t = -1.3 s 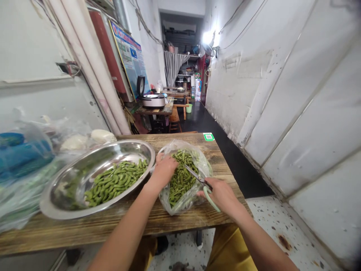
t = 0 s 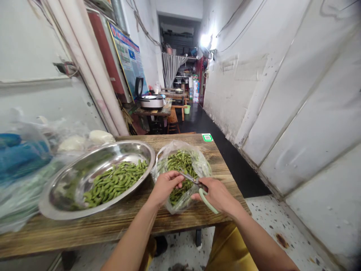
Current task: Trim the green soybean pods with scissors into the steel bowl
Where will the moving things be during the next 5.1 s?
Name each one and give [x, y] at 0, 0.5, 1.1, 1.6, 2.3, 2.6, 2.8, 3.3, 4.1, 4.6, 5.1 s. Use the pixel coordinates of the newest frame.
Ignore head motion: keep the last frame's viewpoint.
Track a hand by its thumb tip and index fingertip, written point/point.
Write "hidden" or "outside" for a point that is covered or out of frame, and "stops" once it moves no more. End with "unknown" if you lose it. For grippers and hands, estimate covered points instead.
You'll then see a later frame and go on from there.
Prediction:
small bunch of green soybean pods: [176, 178] [176, 179] [180, 176] [180, 180] [177, 172] [176, 170] [175, 168] [175, 178] [176, 180] [178, 180] hidden
left hand: [185, 177]/[185, 179] [186, 179]/[185, 179] [182, 174]/[178, 174] [184, 177]/[181, 176] [173, 158]/[174, 159] [171, 162]/[171, 163] [181, 166]/[179, 167] [184, 178]/[183, 178] [180, 175]/[175, 176] [180, 176]/[175, 179] unknown
right hand: [192, 196]/[199, 190] [195, 195]/[202, 194] [195, 194]/[201, 188] [194, 193]/[200, 192] [199, 194]/[206, 192] [199, 194]/[205, 192] [199, 188]/[204, 187] [193, 196]/[200, 193] [192, 198]/[199, 190] [193, 197]/[200, 196] [199, 194]/[204, 192]

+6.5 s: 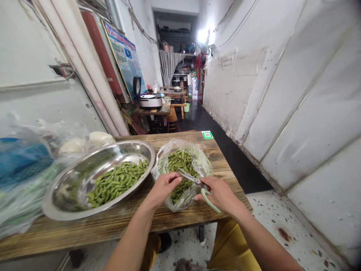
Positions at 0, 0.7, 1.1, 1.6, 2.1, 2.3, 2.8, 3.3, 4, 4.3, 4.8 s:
scissors with pale green handles: [200, 184] [202, 186] [200, 183] [201, 192] [207, 184] [207, 184] [203, 183] [203, 188] [203, 182] [201, 184] [200, 184]
small bunch of green soybean pods: [175, 179] [174, 175] [175, 178] [179, 187] [178, 180] [178, 177] [176, 171] [175, 174] [177, 174] [177, 175] [180, 177]
left hand: [183, 178]/[184, 182] [180, 174]/[178, 172] [184, 176]/[183, 179] [188, 186]/[185, 192] [178, 167]/[181, 167] [182, 167]/[183, 169] [184, 170]/[184, 169] [183, 171]/[183, 178] [182, 172]/[180, 174] [180, 173]/[177, 172] [181, 177]/[180, 175]
right hand: [195, 196]/[202, 188] [196, 197]/[203, 192] [195, 195]/[199, 184] [195, 201]/[203, 197] [202, 193]/[208, 188] [203, 193]/[208, 188] [198, 192]/[204, 188] [197, 197]/[205, 195] [197, 190]/[204, 190] [195, 194]/[200, 187] [193, 194]/[199, 187]

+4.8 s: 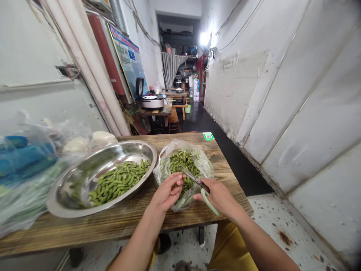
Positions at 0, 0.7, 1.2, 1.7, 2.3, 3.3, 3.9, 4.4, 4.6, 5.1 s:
scissors with pale green handles: [201, 184] [201, 186] [204, 183] [204, 187] [203, 192] [206, 187] [203, 190] [206, 190] [206, 185] [201, 183]
small bunch of green soybean pods: hidden hidden hidden [176, 177] [173, 174] [178, 187] [179, 194] [181, 192] [182, 183] [178, 176]
left hand: [183, 177]/[181, 175] [185, 180]/[181, 178] [166, 168]/[165, 168] [181, 177]/[181, 175] [180, 174]/[177, 172] [182, 185]/[184, 188] [186, 191]/[185, 195] [188, 188]/[190, 193] [186, 180]/[188, 182] [178, 174]/[176, 173]
right hand: [194, 195]/[200, 187] [195, 194]/[202, 195] [199, 188]/[203, 187] [199, 196]/[205, 194] [197, 201]/[203, 196] [203, 204]/[204, 190] [200, 208]/[202, 192] [202, 203]/[207, 196] [201, 195]/[206, 192] [196, 195]/[199, 182]

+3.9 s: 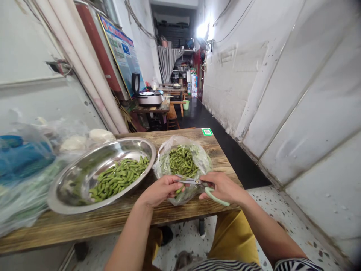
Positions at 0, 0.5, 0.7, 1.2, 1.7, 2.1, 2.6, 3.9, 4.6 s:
small bunch of green soybean pods: [179, 188] [181, 187] [181, 178] [177, 171] [177, 171] [179, 174] [180, 176] [172, 185] [172, 190]
left hand: [185, 185]/[184, 189] [188, 182]/[189, 187] [185, 175]/[187, 176] [177, 169]/[175, 168] [178, 172]/[174, 169] [184, 176]/[177, 175] [186, 180]/[179, 179] [177, 180]/[179, 174] [177, 186]/[181, 181]
right hand: [199, 200]/[201, 186] [201, 196]/[206, 190] [200, 189]/[205, 186] [195, 189]/[199, 176] [193, 188]/[197, 179] [189, 191]/[194, 184] [191, 192]/[200, 189] [195, 196]/[197, 191] [196, 204]/[201, 192]

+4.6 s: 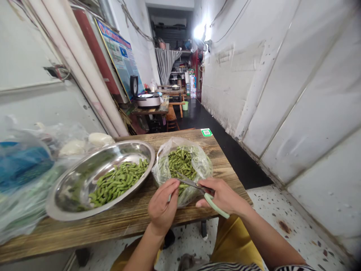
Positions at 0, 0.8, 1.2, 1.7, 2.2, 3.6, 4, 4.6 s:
scissors with pale green handles: [202, 190] [204, 183] [204, 182] [205, 181] [198, 184] [197, 187] [196, 193] [198, 186]
small bunch of green soybean pods: [171, 193] [165, 175] hidden hidden hidden hidden hidden hidden
small bunch of green soybean pods: hidden hidden hidden [174, 166] [172, 173] [168, 181] [166, 172] [174, 178]
left hand: [176, 189]/[180, 183] [159, 181]/[161, 174] [164, 169]/[168, 166] [179, 165]/[180, 165] [171, 171]/[168, 172] [177, 178]/[173, 175] [172, 173]/[171, 171] [180, 181]/[181, 179]
right hand: [196, 207]/[201, 194] [197, 194]/[204, 191] [198, 191]/[204, 188] [199, 190]/[205, 187] [191, 192]/[199, 189] [190, 195]/[199, 197] [190, 202]/[198, 203] [192, 198]/[199, 191]

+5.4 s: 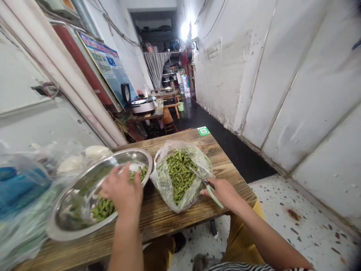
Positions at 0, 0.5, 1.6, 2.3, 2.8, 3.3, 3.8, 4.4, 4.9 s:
scissors with pale green handles: [206, 184] [207, 184] [200, 188] [199, 185] [200, 186] [199, 188] [203, 186] [211, 180] [203, 185]
small bunch of green soybean pods: hidden hidden [176, 185] [178, 181] [177, 180] [178, 184] [178, 178] [177, 176] [177, 173]
left hand: [145, 172]/[141, 165] [188, 172]/[188, 174] [181, 181]/[180, 184] [183, 179]/[179, 177] [182, 181]/[179, 177] [183, 182]/[181, 180] [182, 178]/[181, 176] [182, 172]/[184, 172] [182, 173]/[177, 173]
right hand: [201, 191]/[208, 188] [201, 190]/[208, 189] [194, 203]/[202, 194] [194, 197]/[202, 191] [193, 199]/[201, 191] [193, 201]/[201, 192] [198, 194]/[205, 193] [206, 186]/[209, 182] [197, 194]/[204, 188]

